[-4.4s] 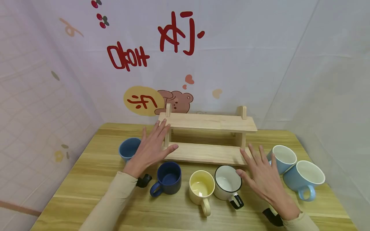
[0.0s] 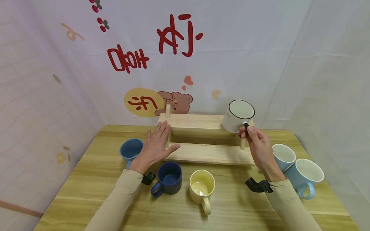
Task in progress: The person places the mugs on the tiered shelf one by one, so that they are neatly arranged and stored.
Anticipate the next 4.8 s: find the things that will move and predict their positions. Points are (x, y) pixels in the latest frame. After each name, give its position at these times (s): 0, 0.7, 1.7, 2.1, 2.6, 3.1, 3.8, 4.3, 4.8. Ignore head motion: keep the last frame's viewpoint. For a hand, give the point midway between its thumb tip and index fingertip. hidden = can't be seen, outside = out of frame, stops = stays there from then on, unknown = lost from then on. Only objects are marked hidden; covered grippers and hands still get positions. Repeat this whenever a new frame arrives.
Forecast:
right hand: (246, 130) (239, 121) (241, 124) (247, 137) (236, 167) (228, 195) (213, 209) (205, 211) (207, 211)

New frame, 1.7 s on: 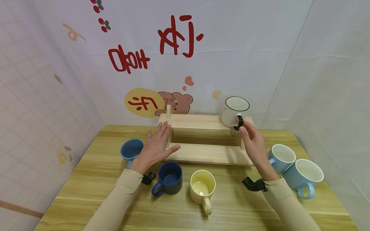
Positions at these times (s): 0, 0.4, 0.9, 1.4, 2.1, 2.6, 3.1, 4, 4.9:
yellow mug: (202, 187) (202, 187) (202, 187) (202, 187) (202, 187) (202, 187) (203, 186) (211, 154) (216, 120)
right hand: (241, 124) (248, 138) (236, 168) (228, 195) (213, 209) (206, 211) (208, 211) (219, 175) (217, 133)

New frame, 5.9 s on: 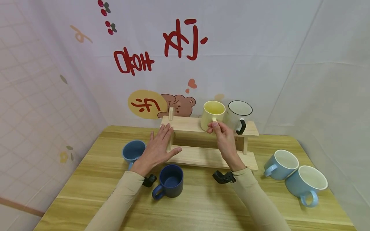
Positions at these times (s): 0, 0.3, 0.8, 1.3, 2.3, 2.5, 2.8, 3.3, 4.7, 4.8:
navy blue mug: (172, 181) (172, 181) (172, 181) (172, 181) (172, 181) (172, 181) (172, 181) (172, 180) (176, 155) (177, 149)
right hand: (211, 124) (210, 124) (209, 123) (218, 130) (222, 171) (223, 174) (223, 175) (224, 177) unknown

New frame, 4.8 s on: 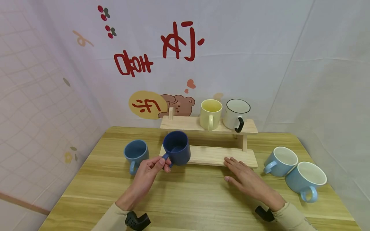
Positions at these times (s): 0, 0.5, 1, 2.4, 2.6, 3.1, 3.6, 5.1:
navy blue mug: (177, 148) (180, 128) (182, 118) (186, 113) stops
left hand: (167, 164) (176, 146) (182, 132) (189, 121) (190, 122) (181, 127) (169, 137) (122, 164)

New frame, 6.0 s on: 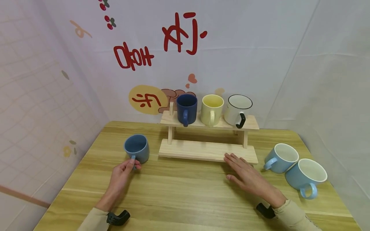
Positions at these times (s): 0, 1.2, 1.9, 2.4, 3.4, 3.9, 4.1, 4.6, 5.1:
slate blue mug: (137, 149) (162, 144) (177, 143) stops
left hand: (134, 163) (157, 162) (173, 159) (177, 155) (168, 154) (164, 151) stops

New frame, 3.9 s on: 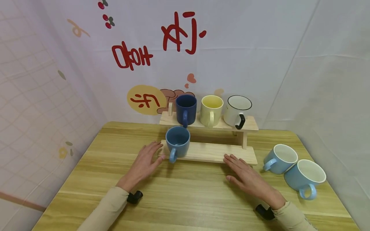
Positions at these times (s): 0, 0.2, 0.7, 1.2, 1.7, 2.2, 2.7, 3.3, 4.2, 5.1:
light blue mug with white interior: (282, 158) (282, 158) (282, 158) (282, 158) (282, 158) (282, 158) (282, 158) (281, 160) (281, 159) (260, 151)
right hand: (226, 169) (226, 169) (228, 165) (254, 169) (276, 175) (277, 174) (274, 171) (270, 168) (276, 170) (257, 168)

